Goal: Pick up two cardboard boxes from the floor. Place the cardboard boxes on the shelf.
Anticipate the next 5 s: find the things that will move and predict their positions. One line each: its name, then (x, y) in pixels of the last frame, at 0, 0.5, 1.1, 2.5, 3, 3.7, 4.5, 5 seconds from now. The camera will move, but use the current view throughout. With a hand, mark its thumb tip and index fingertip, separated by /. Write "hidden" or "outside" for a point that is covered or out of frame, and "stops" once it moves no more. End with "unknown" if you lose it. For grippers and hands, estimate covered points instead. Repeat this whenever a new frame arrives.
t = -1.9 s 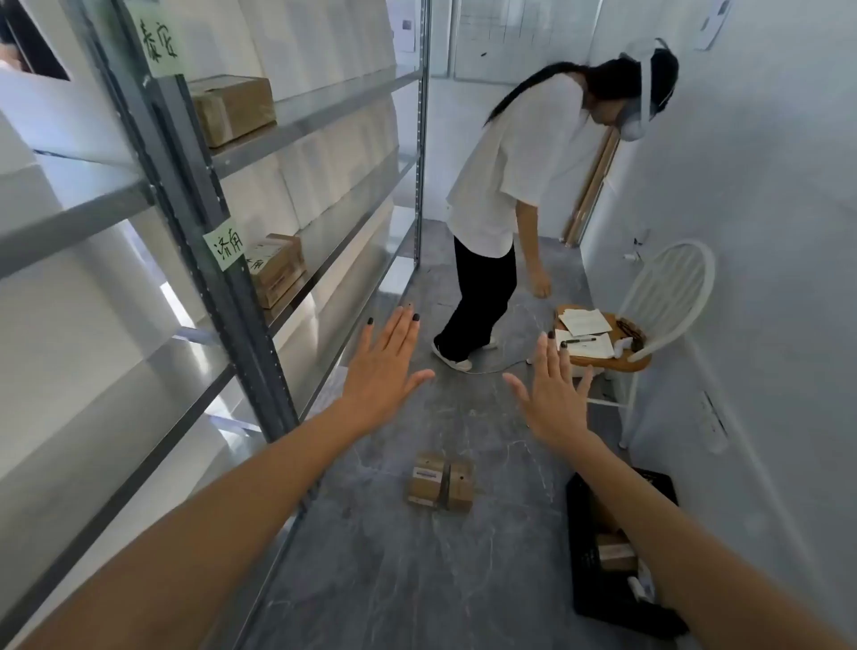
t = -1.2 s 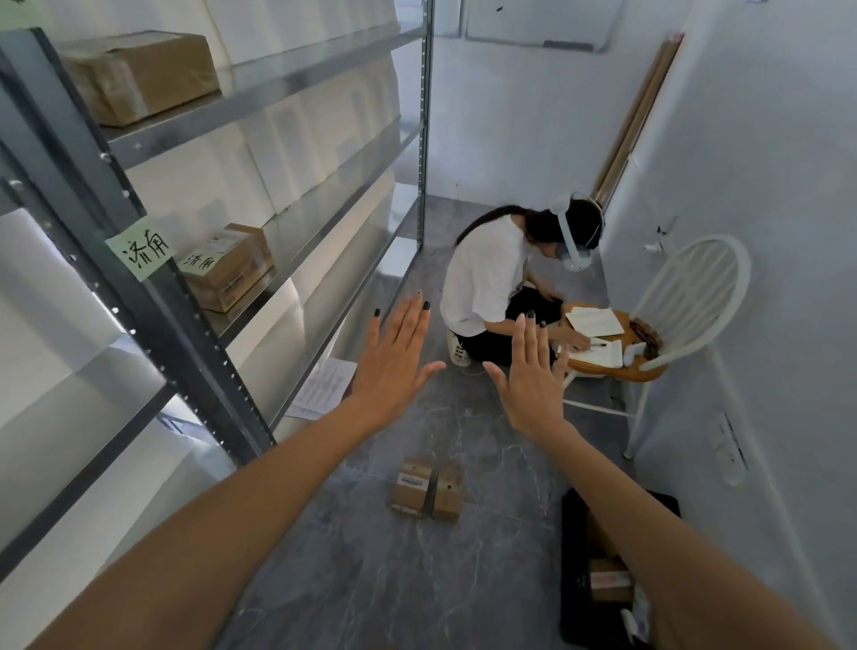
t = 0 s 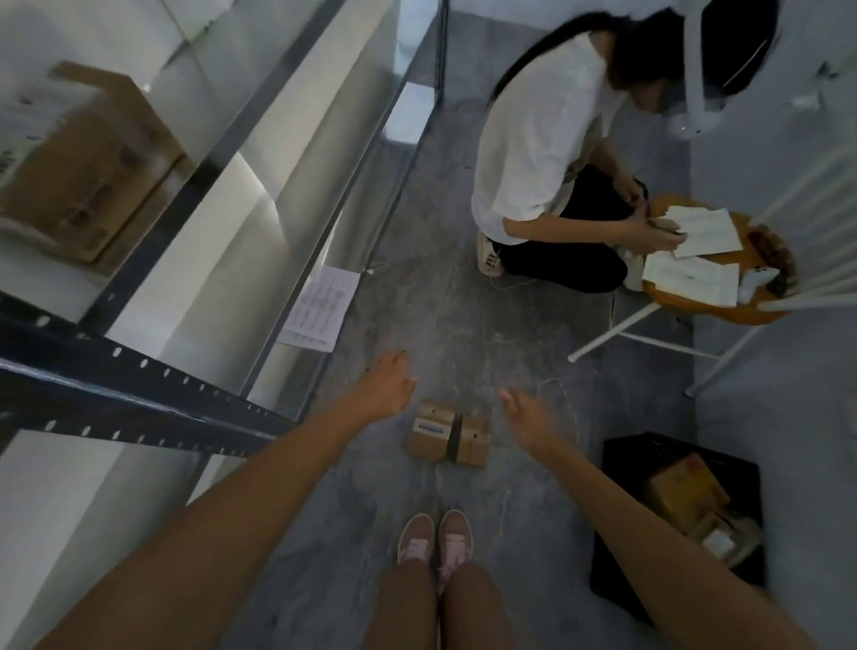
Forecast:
cardboard box with white and blue tape, labeled 济南: (431, 433) (432, 426) (434, 417) outside outside hidden hidden hidden
left hand: (413, 377)/(403, 353) (416, 424)/(408, 406) (419, 416)/(422, 409) outside unknown
right hand: (503, 395)/(499, 414) (453, 432)/(447, 434) (450, 425)/(444, 413) outside unknown

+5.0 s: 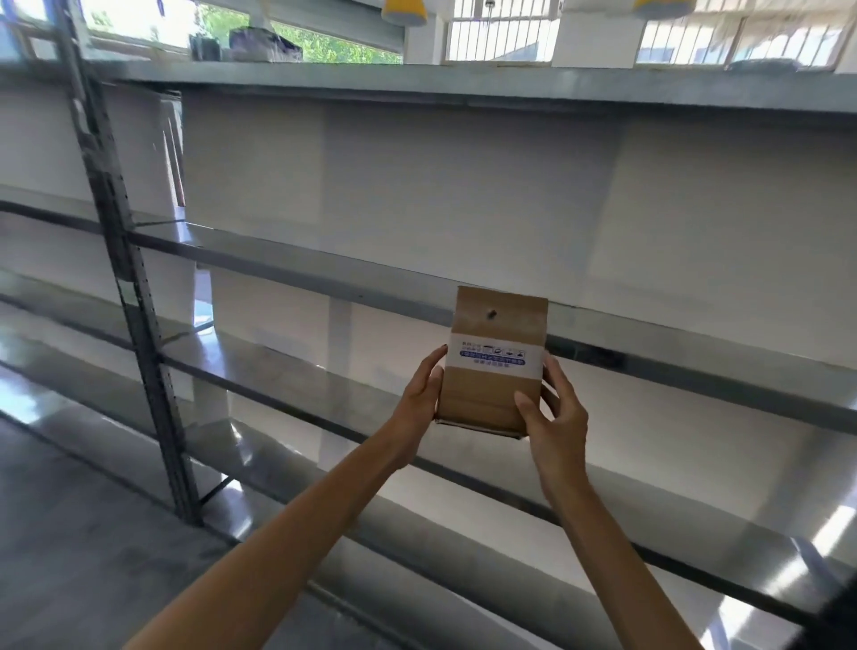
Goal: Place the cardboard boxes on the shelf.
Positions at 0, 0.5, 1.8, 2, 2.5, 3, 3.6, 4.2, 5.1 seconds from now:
cardboard box with white and blue tape, labeled 济南: (493, 360) (480, 307) (407, 237) (395, 238) (412, 243) (432, 235) (438, 238) (447, 226) (444, 230)
left hand: (441, 361)/(450, 344) (437, 308)/(440, 298) (391, 243)/(394, 236) (386, 259)/(401, 251) (407, 250)/(411, 243) (405, 242)/(415, 241) (416, 253)/(421, 236) (416, 244)/(415, 217) (403, 240)/(397, 234)
right hand: (514, 391)/(546, 354) (499, 333)/(525, 299) (400, 259)/(444, 233) (387, 260)/(431, 229) (393, 273)/(413, 242) (423, 264)/(458, 231) (447, 267)/(468, 240) (429, 261)/(464, 255) (476, 227)/(484, 224)

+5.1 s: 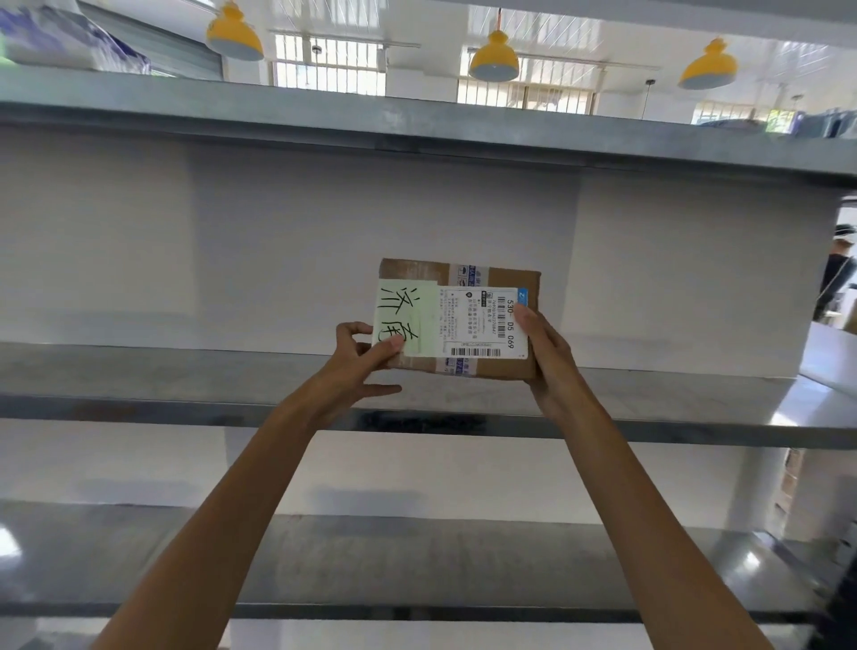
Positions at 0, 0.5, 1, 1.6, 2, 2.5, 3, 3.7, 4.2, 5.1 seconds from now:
cardboard box with white and blue tape, labeled 济南: (457, 319) (470, 320) (465, 338) (349, 345) (174, 340) (3, 365) outside outside outside outside
left hand: (401, 341)/(377, 328) (440, 368)/(379, 326) (426, 347)/(424, 318) (284, 343)/(314, 339) (24, 345)/(82, 340) outside outside outside outside outside
right hand: (512, 313)/(504, 303) (500, 339)/(515, 331) (508, 310)/(488, 306) (404, 311)/(384, 289) (185, 325)/(189, 300) outside outside outside outside outside

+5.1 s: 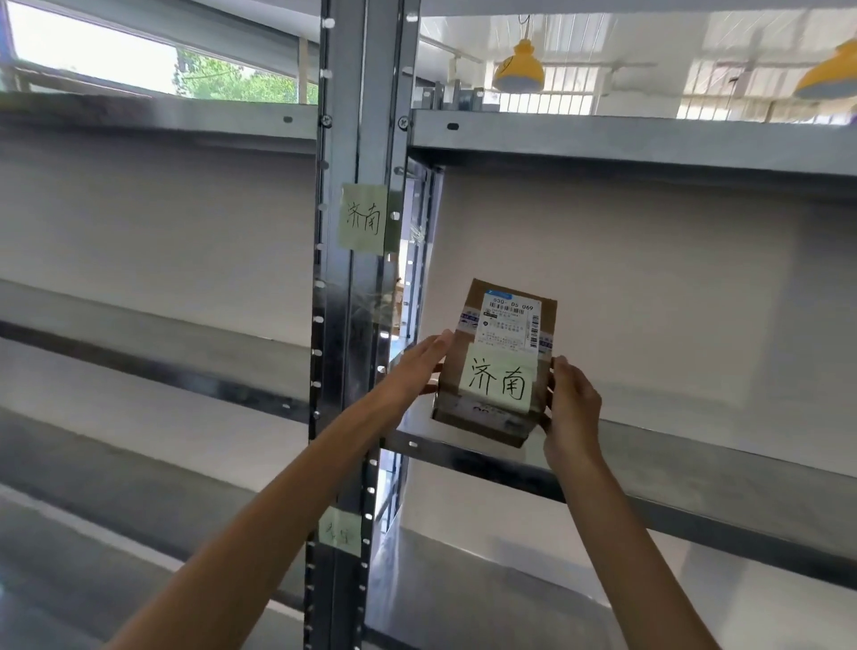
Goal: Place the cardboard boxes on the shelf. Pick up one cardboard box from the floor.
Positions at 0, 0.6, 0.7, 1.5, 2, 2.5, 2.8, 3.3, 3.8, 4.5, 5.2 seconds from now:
cardboard box with white and blue tape, labeled 济南: (497, 362) (466, 397) (466, 397) (467, 385) (467, 385) (467, 385) (467, 385) hidden hidden hidden hidden
left hand: (451, 328)/(461, 339) (439, 338)/(460, 372) (437, 339)/(459, 372) (457, 346)/(452, 311) (555, 408)/(547, 360) outside outside outside unknown
right hand: (557, 358)/(541, 363) (503, 383)/(490, 375) (503, 381)/(491, 371) (547, 378)/(557, 367) (651, 421)/(644, 399) outside outside unknown

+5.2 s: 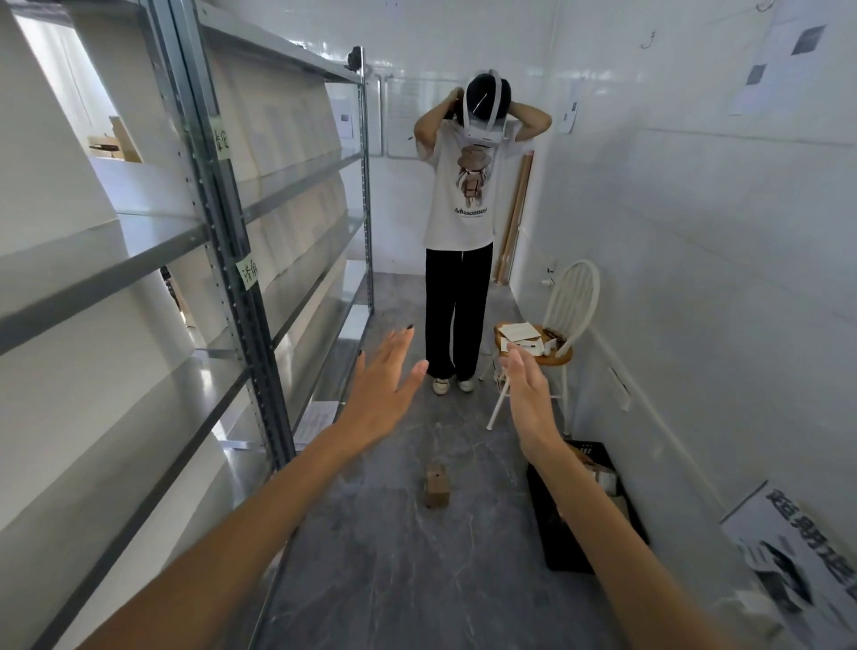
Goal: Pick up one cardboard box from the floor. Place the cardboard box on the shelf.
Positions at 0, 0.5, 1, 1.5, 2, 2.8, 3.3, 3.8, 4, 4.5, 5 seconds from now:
small cardboard box with red print, labeled 泰安: (437, 487) (437, 487) (437, 487) (437, 487) (437, 487) (437, 487) (437, 487) (439, 467) (437, 431) (427, 322) (397, 245)
left hand: (423, 360)/(410, 324) (436, 341)/(424, 315) (470, 306)/(455, 290) (452, 304)/(439, 294) (442, 322)/(428, 313) (433, 384)/(424, 382) (428, 460)/(422, 454) (436, 459)/(434, 457) (431, 422)/(429, 421) (413, 312)/(414, 312) (385, 246)/(387, 239)
right hand: (514, 352)/(510, 343) (512, 338)/(507, 335) (535, 316)/(527, 315) (509, 310)/(499, 313) (487, 315)/(486, 316) (468, 384)/(466, 392) (452, 459)/(453, 462) (447, 452)/(441, 450) (445, 417)/(440, 413) (440, 306)/(435, 300) (414, 237)/(408, 227)

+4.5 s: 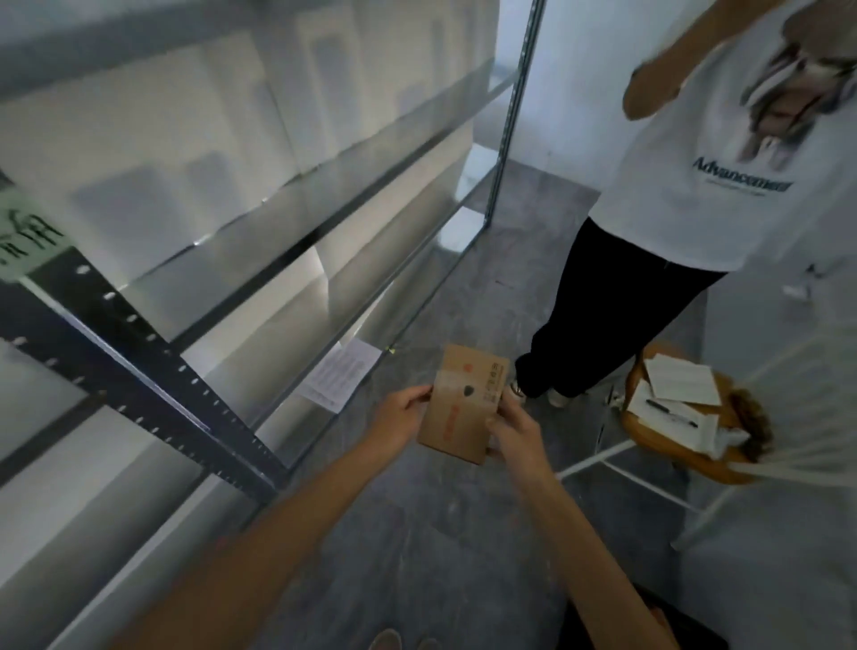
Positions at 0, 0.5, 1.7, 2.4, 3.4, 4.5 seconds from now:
small cardboard box with red print, labeled 泰安: (463, 403) (401, 258) hidden hidden hidden hidden
left hand: (421, 401)/(432, 388) (317, 284)/(342, 252) unknown
right hand: (486, 415)/(486, 386) (430, 271)/(434, 221) unknown

